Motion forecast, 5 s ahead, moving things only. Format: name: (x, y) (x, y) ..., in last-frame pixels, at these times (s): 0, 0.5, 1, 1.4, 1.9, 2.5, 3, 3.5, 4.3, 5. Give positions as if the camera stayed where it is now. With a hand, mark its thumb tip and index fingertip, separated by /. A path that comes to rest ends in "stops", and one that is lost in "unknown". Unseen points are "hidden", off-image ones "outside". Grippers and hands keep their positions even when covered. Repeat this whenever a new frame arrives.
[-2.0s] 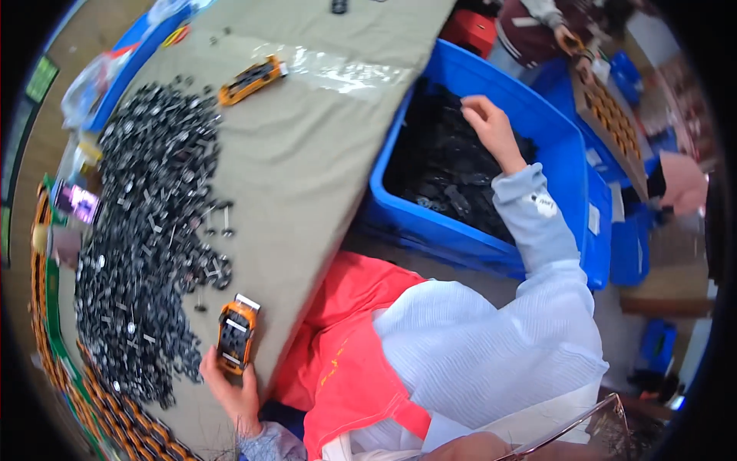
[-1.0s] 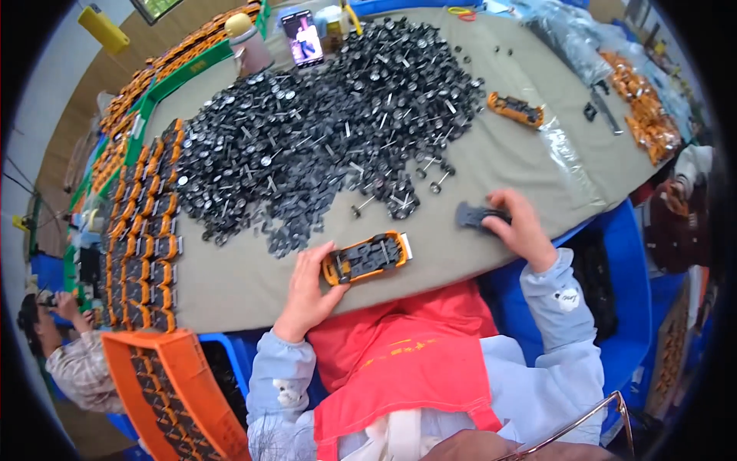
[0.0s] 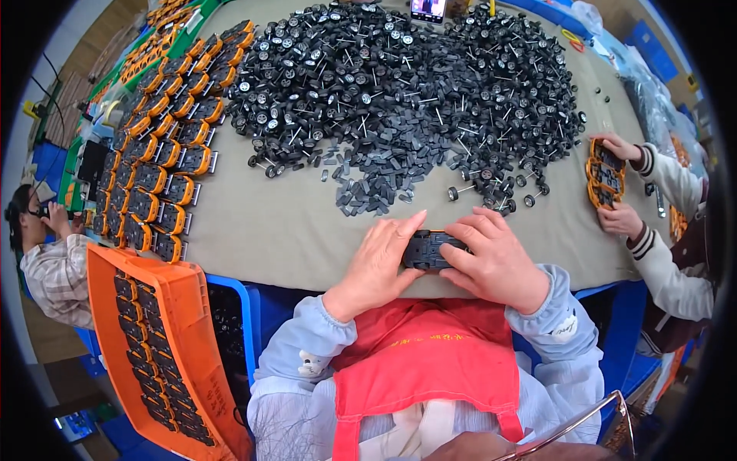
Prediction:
orange toy car body: (433, 251) (453, 247) (447, 246) (297, 322) (150, 334) (185, 329) (211, 352) (214, 354) hidden hidden
black car base plate: (435, 249) (453, 245) (447, 246) (297, 328) (149, 334) (185, 329) (210, 352) (213, 354) hidden hidden
orange toy car body: hidden (602, 228) (602, 228) (602, 228) (602, 228) (602, 228) (602, 228) (602, 228) (602, 228) (564, 270)
orange toy car body: hidden (602, 201) (602, 201) (602, 201) (602, 201) (602, 201) (602, 201) (602, 201) (602, 201) (566, 223)
orange toy car body: hidden (601, 174) (601, 174) (601, 174) (601, 174) (601, 174) (601, 174) (601, 174) (601, 174) (572, 192)
left hand: (421, 270)/(425, 209) (434, 268)/(444, 231) (423, 262)/(431, 249) (291, 330)/(256, 290) (144, 330)/(137, 323) (184, 329)/(174, 322) (212, 350)/(201, 337) (221, 366)/(203, 344) (230, 316)/(220, 297) (431, 217)/(435, 208)
right hand: (453, 272)/(454, 248) (482, 269)/(489, 220) (470, 244)/(466, 229) (419, 275)/(404, 252) (447, 182)/(441, 176) (458, 179)/(451, 175) (457, 180)/(451, 176) (448, 184)/(442, 179) (560, 217)/(564, 203) (569, 224)/(581, 194)

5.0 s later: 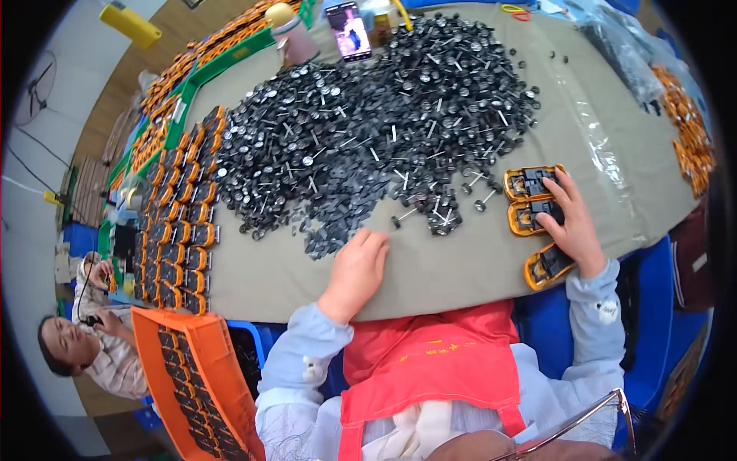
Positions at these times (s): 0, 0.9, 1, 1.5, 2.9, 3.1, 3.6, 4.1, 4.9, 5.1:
orange toy car body: (553, 264) (464, 255) (461, 255) (435, 288) (423, 280) (428, 274) (428, 274) (429, 276) (421, 274) (368, 243)
orange toy car body: (539, 216) (523, 208) stops
orange toy car body: (534, 182) (521, 175) stops
axle with two black wheels: (404, 217) (404, 217) (404, 217) (404, 217) (404, 217) (423, 223) (473, 241) (450, 266) (405, 242) (396, 237)
axle with two black wheels: hidden hidden hidden hidden hidden hidden hidden (345, 277) (353, 262) (355, 259)
left hand: (387, 249)/(388, 241) (364, 217)/(362, 213) (374, 213)/(373, 210) (368, 287)/(375, 276) (361, 286)/(362, 278) (317, 203)/(317, 197) (312, 217)/(312, 209) (345, 294)/(347, 285) (394, 293)/(399, 260) (355, 277)/(360, 241)
right hand: (543, 215)/(549, 180) (479, 277)/(465, 250) (475, 276)/(463, 249) (461, 295)/(432, 264) (428, 267)/(410, 247) (416, 240)/(413, 230) (488, 263)/(485, 252) (469, 284)/(465, 273) (451, 290)/(437, 254) (522, 289)/(529, 267)

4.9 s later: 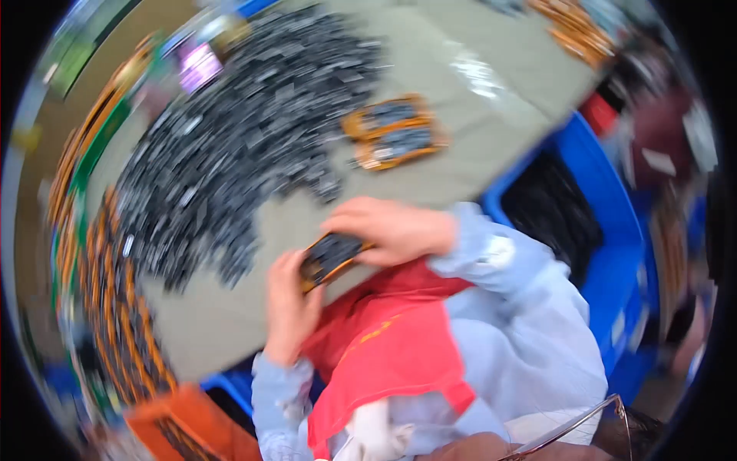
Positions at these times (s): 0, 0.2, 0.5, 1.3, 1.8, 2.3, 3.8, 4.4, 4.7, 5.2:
orange toy car body: (333, 256) (277, 253) (257, 249) (296, 250) (304, 250) (308, 265) (332, 263) stops
axle with two black wheels: (267, 277) (267, 272) (269, 272) (274, 271) (282, 268) hidden hidden hidden hidden hidden
black car base plate: hidden hidden (545, 236) (368, 205) (310, 236) (299, 266) (325, 262) (324, 266) stops
left hand: (318, 285)/(301, 252) (277, 289)/(262, 253) (260, 284)/(246, 243) (288, 285)/(259, 245) (299, 282)/(259, 242) (305, 287)/(263, 245) (326, 293)/(314, 263) (321, 298)/(306, 263) (318, 301)/(295, 264) (317, 289)/(298, 265)
right hand: (364, 256)/(330, 229) (435, 221)/(429, 197) (559, 237)/(559, 234) (404, 209)/(393, 191) (350, 235)/(323, 217) (335, 269)/(304, 259) (349, 272)/(318, 239) (355, 278)/(320, 246) (351, 281)/(318, 244) (341, 266)/(323, 245)

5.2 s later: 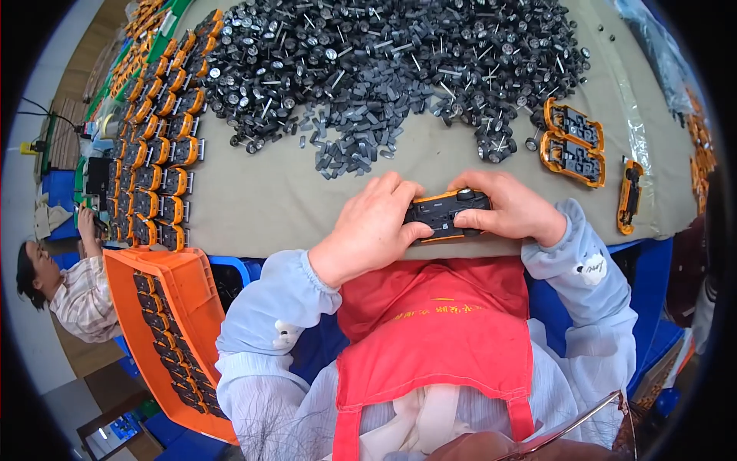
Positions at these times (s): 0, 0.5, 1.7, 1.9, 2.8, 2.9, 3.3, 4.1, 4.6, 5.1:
orange toy car body: (444, 217) (444, 198) (241, 379) (252, 375) hidden hidden hidden hidden hidden hidden
orange toy car body: (572, 160) (572, 160) hidden hidden (564, 168) (543, 178) (479, 201) (470, 213) (463, 212) (460, 214)
black car base plate: (444, 216) (441, 199) (241, 379) (251, 374) hidden hidden hidden hidden hidden hidden
left hand: (422, 230)/(419, 194) (415, 195)/(415, 169) (238, 376)/(229, 369) (250, 374)/(242, 365) (298, 236)/(296, 225) (346, 196)/(345, 188) (383, 160)/(382, 155) (372, 218)/(390, 211) (405, 231)/(424, 219) (406, 239)/(419, 230)
right hand: (463, 224)/(453, 191) (470, 216)/(459, 184) (411, 151)/(402, 146) (408, 159)/(400, 154) (571, 190)/(574, 158) (555, 200)/(557, 167) (500, 223)/(492, 188) (497, 232)/(484, 201) (490, 230)/(473, 201) (489, 228)/(467, 200)

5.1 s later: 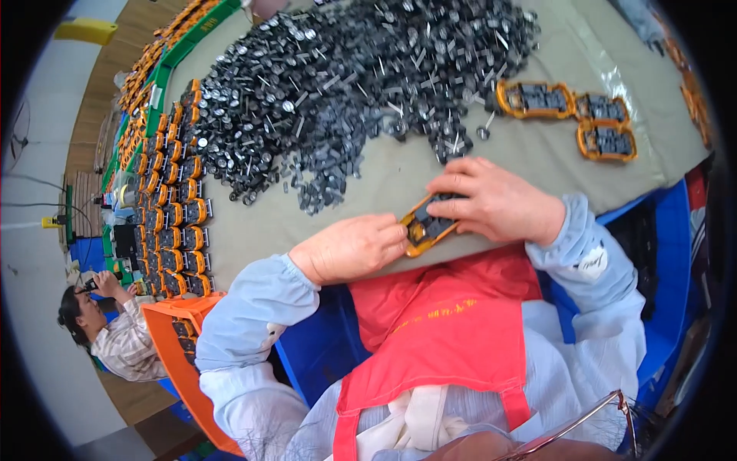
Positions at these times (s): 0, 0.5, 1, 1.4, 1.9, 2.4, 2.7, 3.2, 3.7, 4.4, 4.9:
orange toy car body: (432, 222) (425, 221) (427, 222) (421, 226) (427, 219) (427, 219) (427, 219) (431, 219) (438, 221) (366, 199) (404, 203)
axle with two black wheels: hidden hidden hidden hidden hidden hidden (461, 199) (456, 198) (462, 215) (386, 190) (423, 196)
axle with two black wheels: hidden hidden hidden hidden hidden hidden (348, 229) (362, 237) (409, 229) (355, 216) (363, 221)
left hand: (390, 254)/(401, 244) (396, 255)/(398, 248) (394, 256)/(398, 249) (388, 265)/(394, 258) (296, 166)/(296, 158) (303, 144)/(303, 133) (355, 243)/(352, 233) (370, 254)/(361, 223) (409, 248)/(409, 208) (355, 241)/(340, 189) (404, 242)/(404, 233)
right hand: (468, 228)/(436, 207) (464, 230)/(431, 212) (461, 228)/(429, 213) (458, 232)/(426, 217) (419, 116)/(420, 110) (472, 86)/(469, 85) (484, 212)/(479, 203) (480, 214)/(457, 185) (482, 229)/(458, 185) (598, 277)/(604, 275) (637, 242)/(636, 222)

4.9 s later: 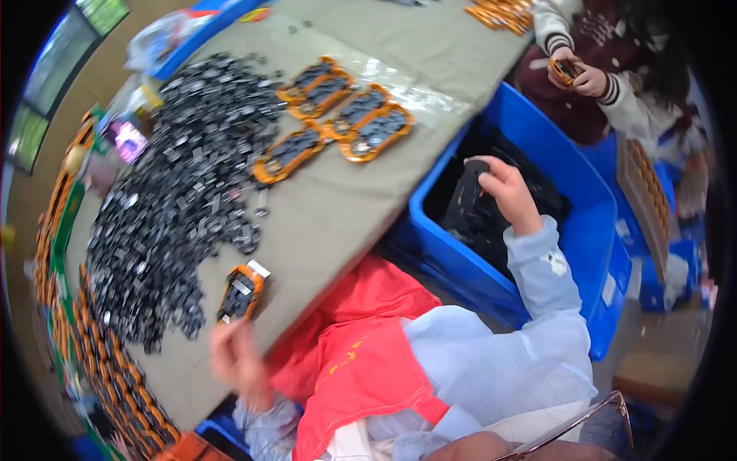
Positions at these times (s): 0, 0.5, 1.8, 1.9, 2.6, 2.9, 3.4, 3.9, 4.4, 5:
orange toy car body: (242, 295) (242, 295) (250, 295) (252, 294) (254, 293) stops
black car base plate: (465, 196) (281, 302) (250, 294) (251, 292) (254, 292) stops
left hand: (254, 325)/(249, 318) (276, 315)/(257, 292) (261, 317)/(232, 298) (262, 316)/(236, 298) (262, 313)/(241, 292) (261, 313)/(239, 287) stops
right hand: (480, 182)/(468, 167) (320, 302)/(289, 289) (288, 283)/(242, 261) (288, 284)/(242, 261) (281, 294)/(249, 270) (285, 293)/(253, 268) (281, 294)/(254, 269) (275, 298)/(244, 274) (282, 301)/(249, 272) (283, 302)/(251, 272)

